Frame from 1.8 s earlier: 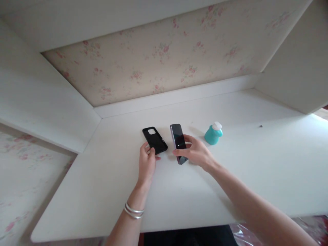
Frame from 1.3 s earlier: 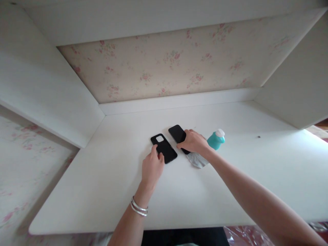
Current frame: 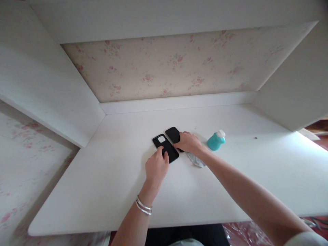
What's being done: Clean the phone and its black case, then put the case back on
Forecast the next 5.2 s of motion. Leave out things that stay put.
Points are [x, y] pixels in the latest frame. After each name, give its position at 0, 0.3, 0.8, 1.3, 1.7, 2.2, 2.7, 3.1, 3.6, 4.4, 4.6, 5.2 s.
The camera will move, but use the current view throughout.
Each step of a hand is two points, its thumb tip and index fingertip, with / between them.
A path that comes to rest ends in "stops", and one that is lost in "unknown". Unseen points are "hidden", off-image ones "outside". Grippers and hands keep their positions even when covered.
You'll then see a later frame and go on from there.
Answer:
teal spray bottle: [216, 141] [216, 141] [216, 141] [216, 141] [217, 140] [205, 154] [191, 167] [190, 168] [190, 166] [193, 165] [203, 150] [215, 141]
gray cleaning cloth: [196, 160] [196, 160] [196, 160] [196, 160] [202, 155] [183, 162] [177, 158] [177, 153] [176, 153] [177, 153] [178, 154] [179, 157]
left hand: [165, 153]/[163, 149] [165, 154]/[162, 149] [163, 153]/[159, 148] [173, 154]/[171, 157] [203, 167]/[204, 165] [177, 145]/[177, 155] [181, 150]/[182, 152] [169, 145]/[179, 146] [168, 146]/[179, 147] [168, 146]/[179, 146] [168, 146]/[179, 146] [177, 151]/[179, 150]
right hand: [175, 145]/[179, 139] [175, 144]/[178, 139] [179, 141]/[182, 138] [217, 142]/[230, 134] [212, 134]/[221, 126] [202, 147]/[207, 133] [187, 166]/[187, 147] [185, 167]/[186, 149] [185, 166]/[183, 152] [188, 163]/[188, 146] [197, 147]/[206, 133] [217, 141]/[229, 132]

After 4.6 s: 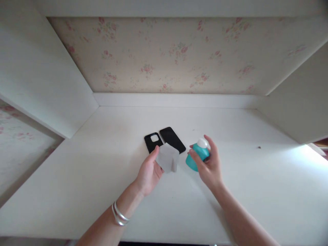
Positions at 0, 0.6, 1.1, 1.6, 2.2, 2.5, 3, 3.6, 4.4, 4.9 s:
black phone case: [154, 144] [154, 144] [154, 144] [154, 144] [153, 147] [157, 149] [169, 145] [160, 147] [177, 169] [172, 156]
teal spray bottle: [198, 155] [214, 147] stops
gray cleaning cloth: [168, 158] [166, 166] [159, 168] [196, 149] [143, 161] [152, 162] [172, 174] [165, 169] [195, 150] [181, 162]
left hand: [158, 147]/[170, 148] [167, 154]/[170, 152] [175, 161]/[176, 157] [192, 187]/[193, 192] [196, 234]/[210, 223] [185, 215]/[204, 212] [156, 145]/[166, 145] [149, 146]/[170, 150] [170, 155]/[187, 172] [162, 151]/[182, 157]
right hand: [192, 152]/[204, 137] [215, 147]/[231, 138] [179, 160]/[174, 166] [207, 143]/[208, 148] [163, 168]/[156, 163] [162, 175]/[157, 171] [177, 175]/[166, 175] [162, 191]/[154, 176] [185, 160]/[181, 147] [171, 181]/[162, 167]

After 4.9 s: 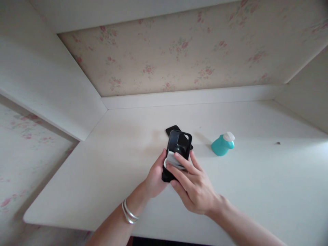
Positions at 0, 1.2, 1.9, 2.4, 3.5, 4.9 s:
black phone case: [177, 154] [170, 151] [173, 156] [168, 150] [175, 154] [187, 171]
gray cleaning cloth: [173, 161] [167, 170] [182, 151] [166, 158] [180, 144] [196, 149]
left hand: [167, 150]/[187, 155] [160, 148]/[181, 153] [164, 149]/[182, 150] [158, 147]/[178, 149] [168, 154]/[175, 143] [181, 161]/[193, 164]
right hand: [176, 180]/[167, 166] [173, 185]/[163, 180] [186, 160]/[182, 151] [169, 185]/[163, 169] [174, 169]/[177, 148] [198, 155]/[192, 145]

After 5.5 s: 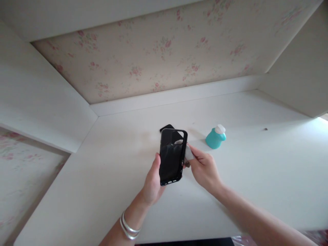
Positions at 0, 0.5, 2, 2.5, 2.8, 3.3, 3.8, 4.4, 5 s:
black phone case: [172, 156] [174, 157] [146, 155] [156, 154] [147, 156] [153, 150] [168, 158] [174, 168] [160, 162]
gray cleaning cloth: [188, 152] [185, 144] [167, 159] [160, 172] [162, 168] [166, 168] [177, 155] [181, 148] [167, 162]
left hand: [159, 152]/[180, 155] [159, 151]/[178, 150] [133, 147]/[149, 147] [146, 147]/[162, 153] [135, 147]/[153, 150] [143, 147]/[149, 142] [169, 157]/[162, 144] [176, 166]/[170, 147] [152, 147]/[162, 141]
right hand: [185, 151]/[177, 147] [186, 151]/[183, 139] [174, 174]/[162, 158] [170, 185]/[157, 178] [171, 182]/[159, 174] [171, 181]/[162, 164] [178, 168]/[176, 144] [185, 158]/[179, 139] [171, 180]/[158, 167]

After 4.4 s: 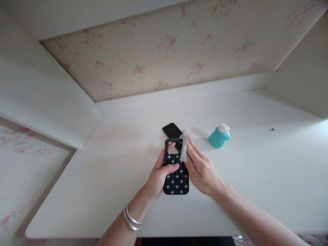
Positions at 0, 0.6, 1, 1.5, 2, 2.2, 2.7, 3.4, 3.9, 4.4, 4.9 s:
black phone case: [176, 166] [163, 159] [168, 157] [161, 159] [171, 167] [171, 166] [162, 157] [160, 157] [147, 147] [147, 151] [148, 151]
gray cleaning cloth: [184, 146] [169, 160] [163, 169] [156, 174] [173, 151] [172, 152] [161, 170] [161, 181] [183, 162] [197, 138] [186, 129]
left hand: [178, 163]/[172, 145] [154, 144]/[164, 139] [155, 146]/[174, 147] [149, 143]/[165, 142] [163, 147]/[177, 145] [162, 146]/[175, 143] [150, 144]/[157, 139] [147, 144]/[156, 140] [148, 141]/[140, 134] [157, 147]/[147, 139] [157, 147]/[150, 139]
right hand: [187, 156]/[182, 137] [173, 177]/[160, 165] [165, 186]/[156, 168] [161, 200]/[149, 187] [178, 161]/[173, 142] [176, 164]/[170, 146] [171, 182]/[156, 172] [172, 194]/[155, 181] [185, 154]/[178, 148] [189, 143]/[192, 132] [172, 145]/[181, 125]

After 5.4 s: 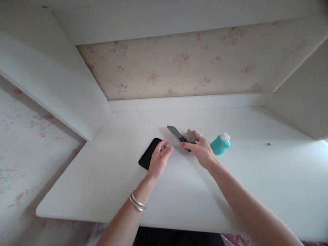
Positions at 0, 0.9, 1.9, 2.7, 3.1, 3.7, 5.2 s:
smartphone: [179, 137] [175, 151] [178, 152] [185, 157] [183, 156] [172, 149] [165, 146]
gray cleaning cloth: [191, 137] [198, 141] [196, 147] [191, 138] [182, 148] [171, 168] [180, 173]
left hand: [171, 147]/[168, 141] [162, 145]/[178, 146] [163, 145]/[183, 147] [176, 151]/[190, 153] [173, 150]/[187, 148] [160, 145]/[176, 148] [155, 143]/[163, 138]
right hand: [182, 142]/[194, 131] [199, 141]/[206, 130] [202, 136]/[196, 136] [193, 150]/[190, 135] [180, 164]/[176, 146] [170, 189]/[159, 172] [179, 161]/[171, 161]

